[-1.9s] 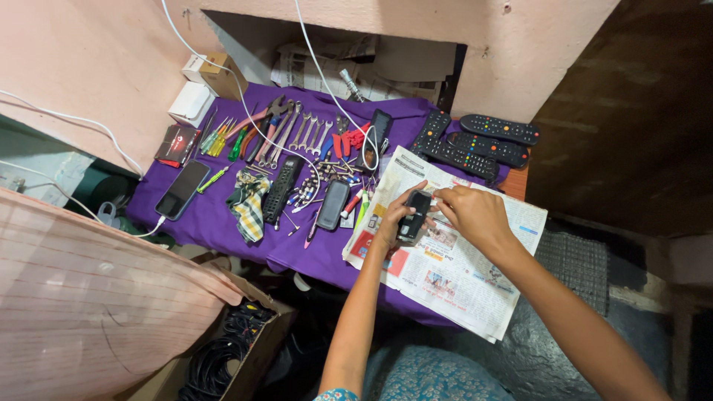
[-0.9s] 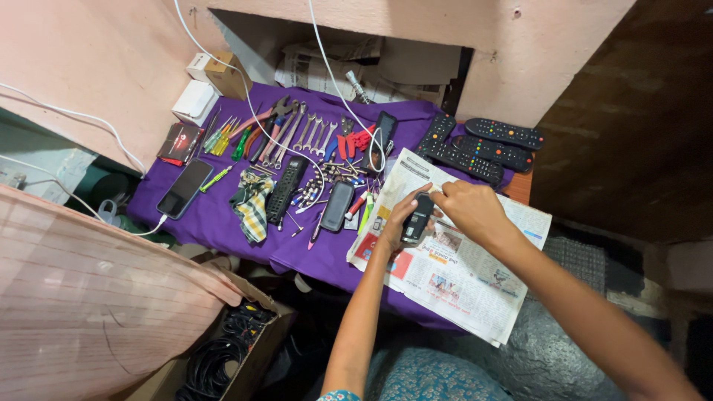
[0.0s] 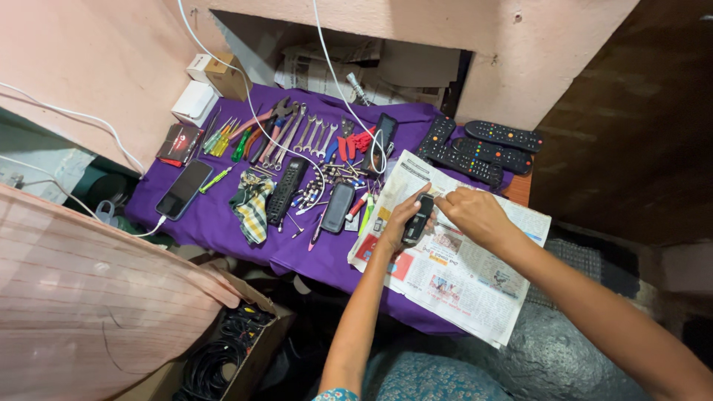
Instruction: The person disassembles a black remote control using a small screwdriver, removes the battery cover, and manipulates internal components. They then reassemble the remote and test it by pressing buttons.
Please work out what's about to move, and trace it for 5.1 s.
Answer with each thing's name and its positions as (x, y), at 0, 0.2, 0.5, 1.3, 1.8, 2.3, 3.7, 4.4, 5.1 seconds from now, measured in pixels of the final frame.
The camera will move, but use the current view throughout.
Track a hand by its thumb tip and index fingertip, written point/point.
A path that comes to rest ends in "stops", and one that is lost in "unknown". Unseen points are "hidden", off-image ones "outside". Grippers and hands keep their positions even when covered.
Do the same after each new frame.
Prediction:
small black keypad phone: (419, 218) (419, 219) (421, 219) (423, 221) (426, 223) (426, 221) (436, 219) (436, 214) (434, 212)
small red screwdriver with white cap: hidden hidden hidden hidden (449, 206) (450, 207) (464, 208) stops
left hand: (419, 203)/(428, 185) (421, 202)/(431, 187) (425, 203)/(433, 187) (426, 206)/(435, 191) (431, 209)/(439, 192) (433, 207)/(441, 192) (448, 219)/(453, 198) (445, 216)/(455, 197) (441, 215)/(455, 198)
right hand: (452, 212)/(441, 201) (449, 215)/(443, 203) (442, 200)/(446, 198) (455, 215)/(449, 204) (450, 206)/(459, 215) (462, 216)/(462, 209) (466, 216)/(472, 212) (457, 208)/(467, 215) (460, 216)/(468, 211)

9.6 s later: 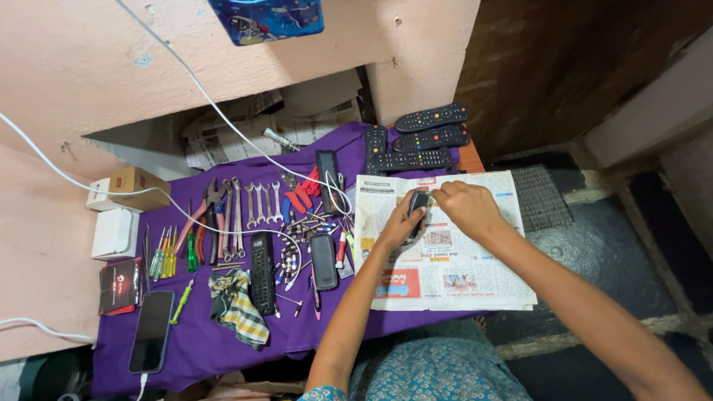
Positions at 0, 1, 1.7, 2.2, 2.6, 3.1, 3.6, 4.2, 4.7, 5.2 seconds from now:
small red screwdriver with white cap: hidden (439, 191) (439, 198) (447, 197) (463, 172) (451, 169) (440, 171) (438, 177) stops
right hand: (446, 203)/(437, 195) (437, 192)/(439, 189) (437, 203)/(444, 200) (443, 200)/(444, 184) (455, 178)/(462, 169) (446, 179)/(460, 166) (436, 178)/(450, 168) (439, 182)/(451, 173) (439, 183)/(448, 175) (432, 185)/(448, 174)

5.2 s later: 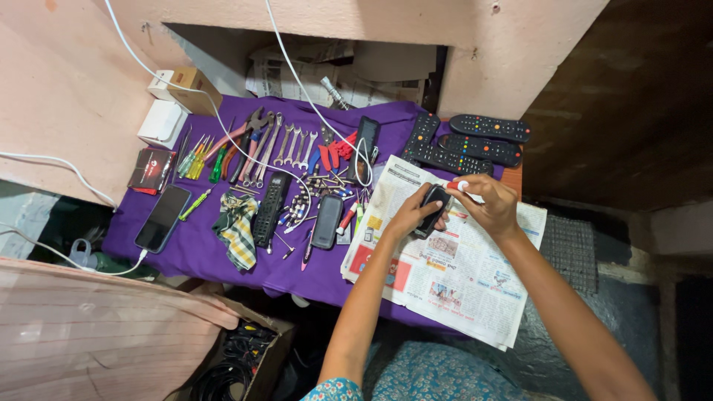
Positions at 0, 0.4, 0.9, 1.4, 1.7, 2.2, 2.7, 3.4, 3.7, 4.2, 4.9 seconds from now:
right hand: (450, 191)/(469, 187) (452, 190)/(462, 184) (448, 189)/(466, 183) (448, 182)/(467, 179) (445, 184)/(467, 181) (442, 189)/(453, 184) (441, 186)/(456, 180) (440, 183)/(461, 177) (439, 184)/(463, 182) (449, 185)/(471, 184) (447, 188)/(472, 179)

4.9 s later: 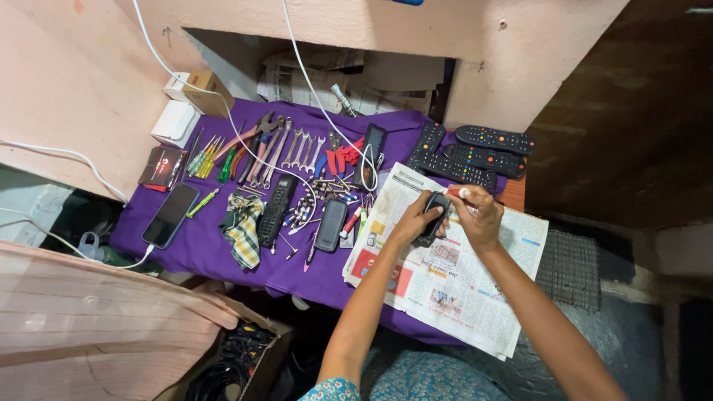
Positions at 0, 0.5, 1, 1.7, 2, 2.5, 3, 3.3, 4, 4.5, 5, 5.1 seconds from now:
small red screwdriver with white cap: (458, 193) (455, 188) (464, 190) (481, 194) (472, 187) (460, 188) (456, 190) stops
right hand: (451, 196)/(477, 188) (444, 191)/(467, 189) (461, 195)/(482, 192) (472, 196)/(499, 194) (468, 192)/(491, 189) (452, 192)/(472, 188) (448, 194)/(465, 189) (449, 194)/(466, 188) (449, 195)/(463, 190) (447, 197)/(462, 191) (439, 194)/(460, 189) (440, 192)/(462, 187)

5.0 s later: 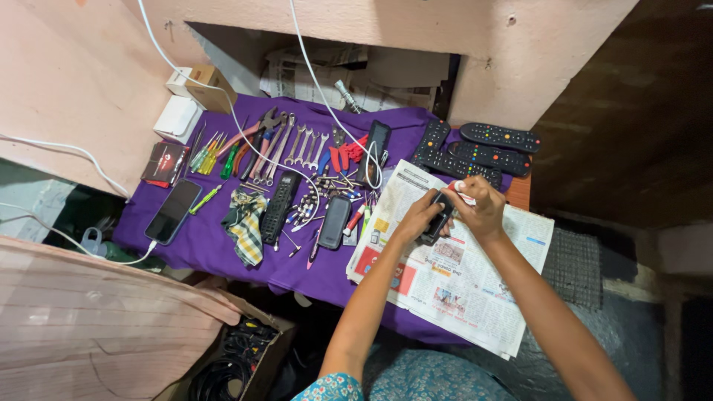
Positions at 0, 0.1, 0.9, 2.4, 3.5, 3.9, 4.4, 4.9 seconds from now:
small red screwdriver with white cap: (456, 187) (458, 185) (463, 184) (463, 180) (458, 202) stops
left hand: (441, 205)/(448, 200) (443, 205)/(448, 200) (441, 204)/(446, 199) (438, 204)/(445, 200) (427, 192)/(438, 189) stops
right hand: (443, 192)/(465, 187) (444, 190)/(467, 185) (449, 191)/(477, 184) (453, 185)/(480, 176) (450, 210)/(473, 199) (449, 211)/(470, 198) (444, 214)/(463, 200) (445, 213)/(462, 200)

